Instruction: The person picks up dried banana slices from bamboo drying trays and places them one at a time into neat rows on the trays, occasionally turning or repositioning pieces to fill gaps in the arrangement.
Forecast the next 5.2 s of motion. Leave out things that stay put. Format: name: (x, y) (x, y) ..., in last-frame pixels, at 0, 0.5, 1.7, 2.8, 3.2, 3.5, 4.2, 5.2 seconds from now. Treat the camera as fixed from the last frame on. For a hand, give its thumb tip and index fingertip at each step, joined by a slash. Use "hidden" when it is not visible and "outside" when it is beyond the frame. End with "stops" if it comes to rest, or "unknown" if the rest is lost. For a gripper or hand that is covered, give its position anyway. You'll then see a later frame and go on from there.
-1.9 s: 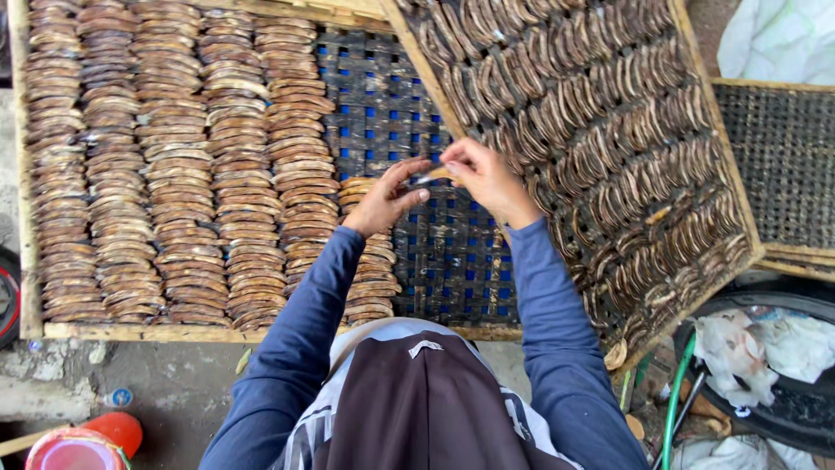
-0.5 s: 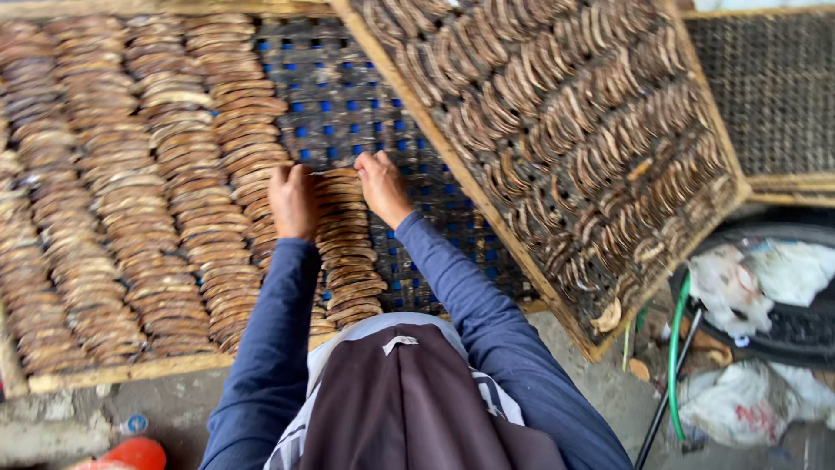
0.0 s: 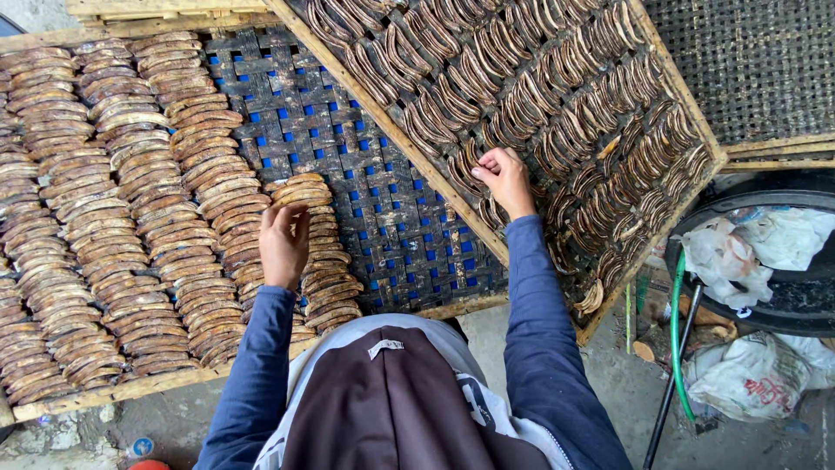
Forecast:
golden dried banana slice: (483, 170) (498, 146) (299, 175) (299, 175) hidden hidden hidden hidden
golden dried banana slice: hidden hidden hidden (489, 154) (306, 173) (290, 168) stops
left hand: (305, 215)/(302, 209) (362, 206)/(360, 198) (272, 192)/(266, 182) (356, 216)/(357, 208) (292, 171)/(293, 163) (276, 169)/(273, 171) (318, 200)/(318, 193) (354, 202)/(356, 194)
right hand: (477, 168)/(485, 162) (500, 140)/(499, 135) (356, 184)/(353, 175) (496, 142)/(494, 136) (321, 171)/(316, 165) (313, 163)/(308, 160) (474, 185)/(476, 173) (501, 156)/(501, 144)

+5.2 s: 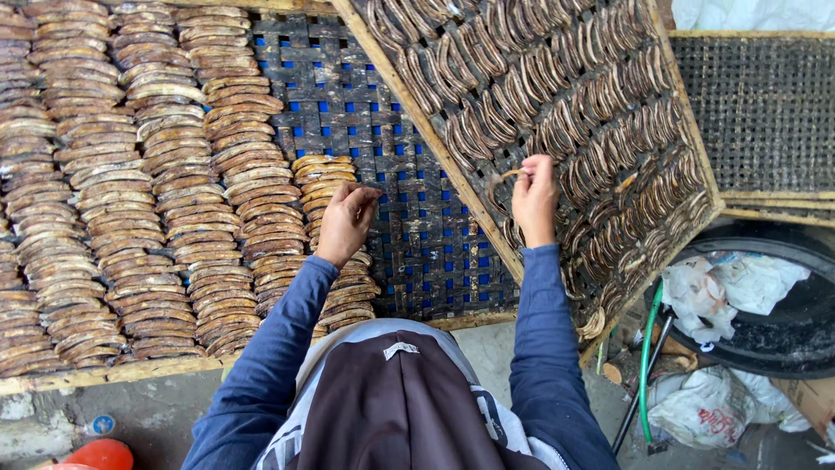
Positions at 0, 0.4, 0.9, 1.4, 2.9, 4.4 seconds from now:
curved dried banana slice: (501, 179) (329, 155) (320, 150) stops
pale dried banana slice: hidden hidden hidden hidden (383, 171) (508, 177)
left hand: (375, 203)/(377, 194) (339, 166)/(339, 157) (295, 153)/(294, 149) (301, 193)/(298, 185) (381, 183)/(386, 183) (295, 237)/(294, 223)
right hand: (521, 174)/(523, 163) (357, 154)/(353, 146) (344, 156)/(342, 152) (515, 120)/(528, 102) (394, 169)/(399, 166) (545, 169)/(555, 160)

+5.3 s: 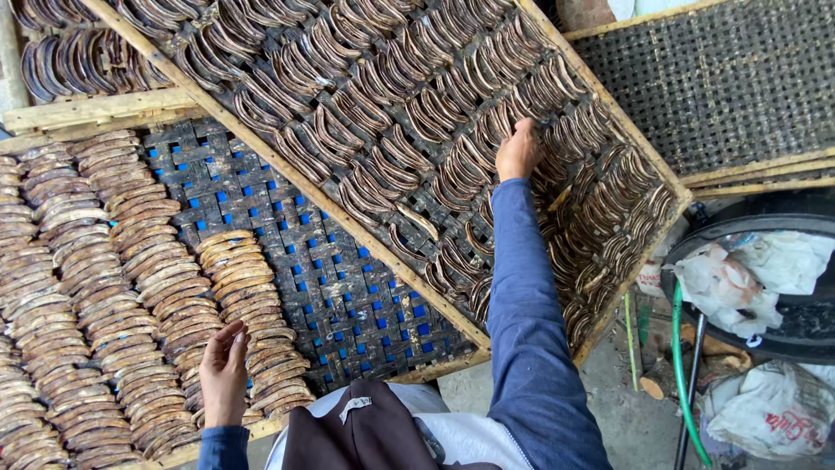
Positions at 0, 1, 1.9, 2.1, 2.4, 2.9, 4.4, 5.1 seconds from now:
tan dried banana slice: hidden (241, 256) (211, 214) (213, 229) (213, 229) (213, 229) hidden hidden
orange dried banana slice: (560, 198) (560, 198) (560, 198) (560, 198) (560, 198) hidden (228, 216) (224, 209)
left hand: (240, 336)/(240, 323) (242, 253)/(243, 239) (213, 218)/(212, 209) (202, 234)/(200, 218) (194, 301)/(189, 289) (198, 363)/(193, 355) (213, 217)/(216, 215) (215, 213)/(208, 209)
right hand: (506, 134)/(517, 125) (269, 250)/(256, 239) (251, 202)/(242, 203) (259, 213)/(251, 214) (417, 216)/(413, 208) (561, 195)/(568, 193) (255, 199)/(256, 198) (248, 198)/(250, 192)

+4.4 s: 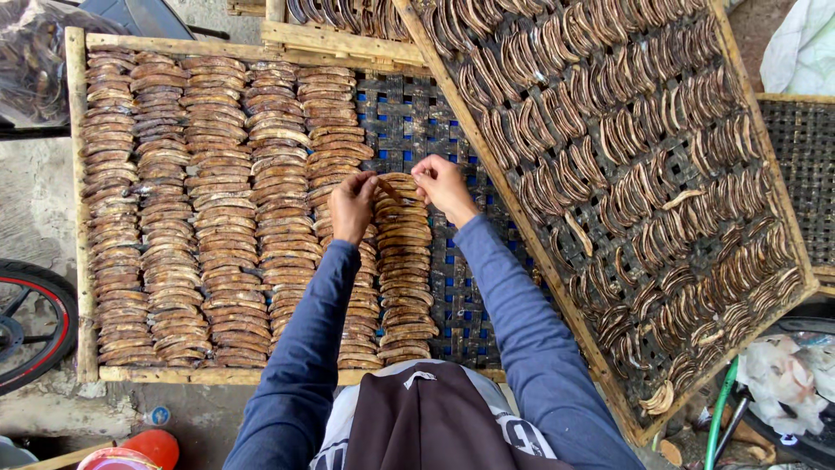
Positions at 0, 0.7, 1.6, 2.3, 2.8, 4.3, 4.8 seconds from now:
brown dried banana slice: hidden hidden (445, 226) (452, 243) (574, 236) (563, 238) (563, 238)
left hand: (374, 176)/(374, 175) (372, 173)/(366, 166) (420, 230)/(422, 212) (419, 236)/(425, 226) (391, 286)/(397, 278) (382, 305)/(385, 294) (422, 288)/(426, 280)
right hand: (413, 170)/(413, 170) (402, 167)/(406, 162) (458, 223)/(462, 220) (466, 223)/(474, 217) (561, 232)/(561, 224) (559, 173)/(565, 172) (556, 174)/(563, 167)

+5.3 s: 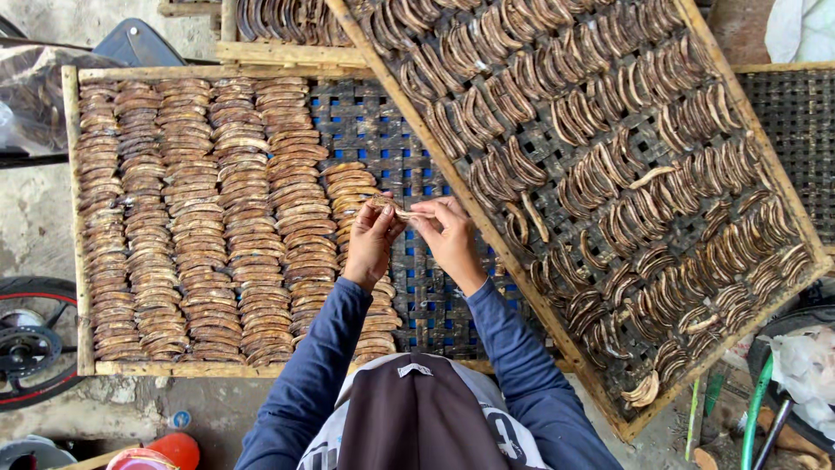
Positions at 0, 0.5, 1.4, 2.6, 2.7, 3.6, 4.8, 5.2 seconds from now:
long dried banana slice: (408, 214) (355, 186) (352, 162) (353, 154) (352, 150) (341, 168) (343, 163) (354, 161)
left hand: (388, 207)/(389, 193) (357, 186)/(353, 187) (328, 176)/(337, 190) (360, 171)/(364, 160) (349, 167)/(350, 153) (352, 149)/(351, 146) (327, 163)/(325, 162) (305, 180)/(306, 176)
right hand: (415, 217)/(415, 208) (380, 195)/(379, 189) (386, 156)/(384, 154) (376, 146)/(370, 141) (376, 147)/(373, 137) (355, 160)/(355, 130) (353, 166)/(351, 157) (450, 231)/(454, 227)

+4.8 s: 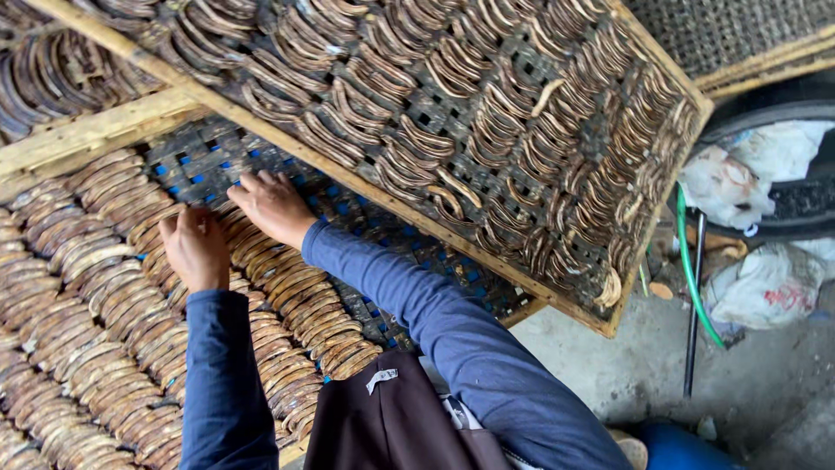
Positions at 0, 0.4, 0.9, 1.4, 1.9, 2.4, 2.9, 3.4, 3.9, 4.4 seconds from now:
bunch of dried banana slices: hidden hidden hidden hidden hidden hidden (606, 158) (614, 178) (355, 271) (279, 238)
left hand: (207, 209)/(204, 209) (194, 238)/(192, 232) (259, 309)/(256, 303) (255, 347)/(251, 345) (273, 351)/(271, 347) (281, 351)/(276, 347) (287, 340)/(282, 335) (370, 301)/(364, 274) (374, 260)/(364, 253) (270, 231)/(272, 224)
right hand: (238, 202)/(230, 192) (376, 220)/(377, 214) (599, 207)/(611, 200) (585, 159)/(611, 135) (573, 139)/(591, 134) (583, 146)/(585, 146) (605, 147)/(613, 144) (636, 176)/(639, 169) (352, 276)/(333, 259) (303, 255)/(295, 228)

